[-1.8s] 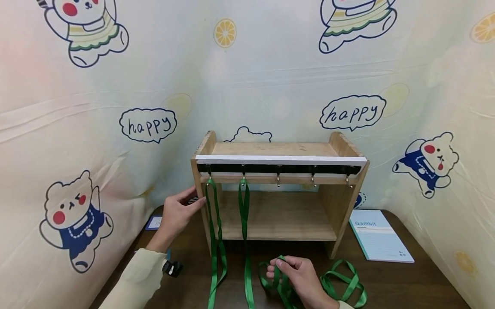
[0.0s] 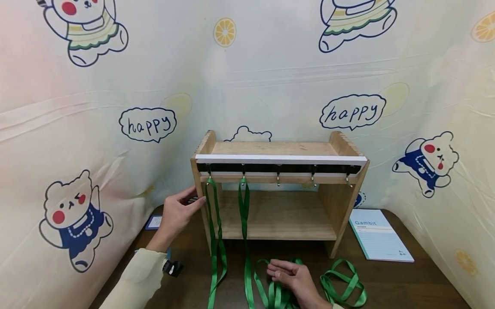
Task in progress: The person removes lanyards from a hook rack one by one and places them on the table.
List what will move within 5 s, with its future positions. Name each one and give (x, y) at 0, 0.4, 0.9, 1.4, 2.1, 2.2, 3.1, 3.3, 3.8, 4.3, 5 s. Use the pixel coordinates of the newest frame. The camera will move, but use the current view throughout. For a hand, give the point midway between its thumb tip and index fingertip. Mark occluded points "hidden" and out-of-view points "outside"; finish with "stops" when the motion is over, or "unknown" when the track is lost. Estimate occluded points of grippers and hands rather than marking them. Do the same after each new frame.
right hand: (266, 267) (266, 263) (268, 259) (276, 248) (287, 229) (287, 226) (287, 210) (285, 207) (278, 199) (265, 196) (244, 192)

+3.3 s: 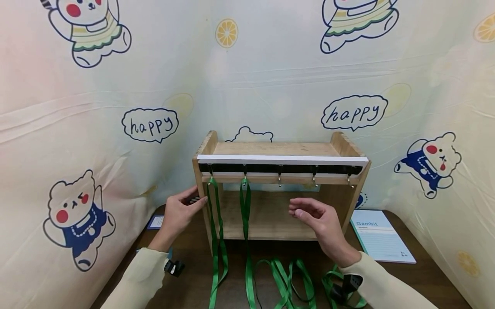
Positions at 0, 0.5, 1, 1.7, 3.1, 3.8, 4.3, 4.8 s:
green lanyard: (246, 236) (246, 236) (246, 236) (246, 236) (245, 237) (245, 240) (247, 251) (247, 258)
right hand: (287, 207) (279, 200) (266, 196) (246, 192) (228, 188) (230, 194) (234, 207) (236, 219)

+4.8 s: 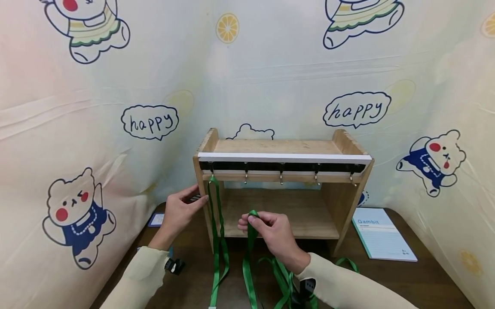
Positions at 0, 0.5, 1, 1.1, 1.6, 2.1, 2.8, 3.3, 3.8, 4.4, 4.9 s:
green lanyard: (248, 257) (247, 265) (246, 270) (246, 270) (246, 275) (246, 278) (245, 284) (244, 283) (243, 277) stops
right hand: (237, 217) (235, 234) (232, 242) (232, 244) (230, 254) (229, 260) (228, 270) (229, 279) (228, 287) (229, 297) (230, 295)

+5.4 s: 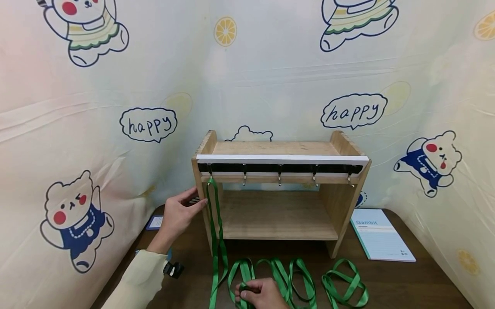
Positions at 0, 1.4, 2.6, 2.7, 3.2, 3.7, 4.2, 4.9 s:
right hand: (230, 293) (244, 255) (261, 224) (260, 221) (250, 211) (238, 204) (223, 200) (209, 195)

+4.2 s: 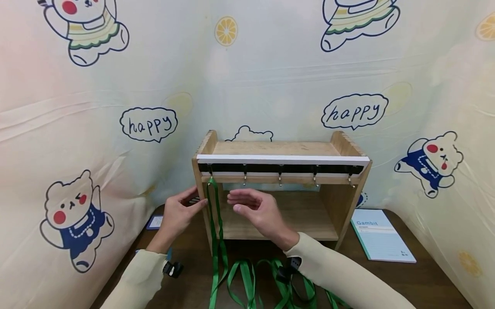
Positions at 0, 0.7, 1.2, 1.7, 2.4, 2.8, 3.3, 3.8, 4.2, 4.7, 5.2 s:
green lanyard: (217, 241) (217, 241) (215, 241) (213, 240) (212, 244) (212, 243) (214, 247) (216, 253) (216, 259) (209, 269) (205, 281)
right hand: (223, 201) (209, 195) (201, 191) (198, 185) (200, 189) (200, 186) (198, 194) (198, 208) (199, 220) (193, 249) (192, 264)

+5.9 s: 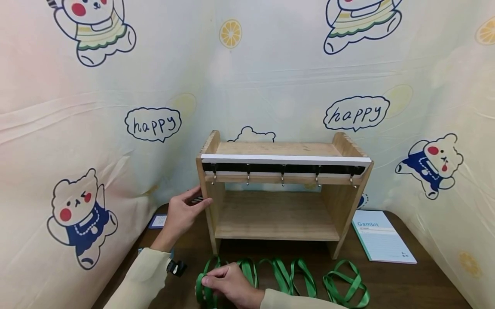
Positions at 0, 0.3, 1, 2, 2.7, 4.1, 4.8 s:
right hand: (193, 282) (191, 295) (192, 301) (191, 302) (193, 287) (224, 259) (250, 241)

